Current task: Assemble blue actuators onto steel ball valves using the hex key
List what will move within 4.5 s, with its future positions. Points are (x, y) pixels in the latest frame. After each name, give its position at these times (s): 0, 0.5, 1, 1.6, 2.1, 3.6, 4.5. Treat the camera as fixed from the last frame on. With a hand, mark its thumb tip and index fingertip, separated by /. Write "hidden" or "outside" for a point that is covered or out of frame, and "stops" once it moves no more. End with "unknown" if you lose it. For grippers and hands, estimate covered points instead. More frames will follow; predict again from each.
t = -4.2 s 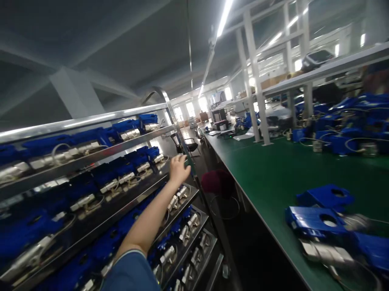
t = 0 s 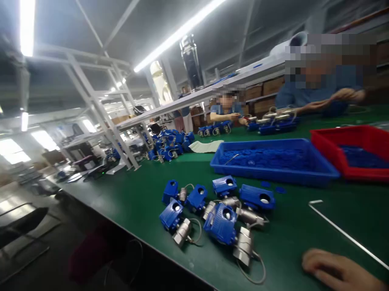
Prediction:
blue actuator with steel ball valve: hidden hidden hidden (321, 257) (314, 261) outside outside
long steel hex key: (346, 233) (346, 233) (359, 243) outside (383, 240) outside (359, 227)

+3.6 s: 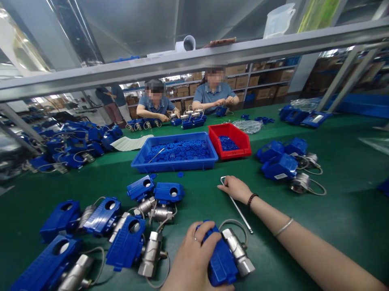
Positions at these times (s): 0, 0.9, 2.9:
long steel hex key: (238, 208) (218, 203) (244, 226)
left hand: outside/(223, 237) outside/(225, 243) (225, 289)/(223, 242)
right hand: (219, 186)/(224, 186) (219, 226)/(211, 235) (258, 222)/(257, 232)

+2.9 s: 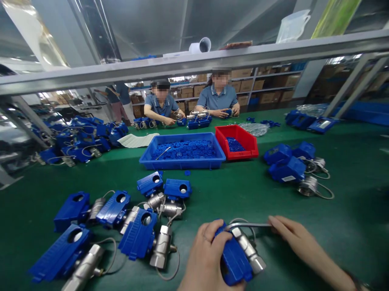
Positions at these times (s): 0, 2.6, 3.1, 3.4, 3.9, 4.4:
blue actuator with steel ball valve: (238, 254) (235, 243) (237, 248) (234, 243) (229, 248) (228, 250)
long steel hex key: (252, 226) hidden (227, 202) (252, 232) (243, 202) (233, 199)
left hand: (236, 284)/(234, 239) (238, 261)/(232, 234) (237, 271)/(233, 239) (235, 258)/(230, 232) (224, 275)/(224, 235) (228, 285)/(217, 243)

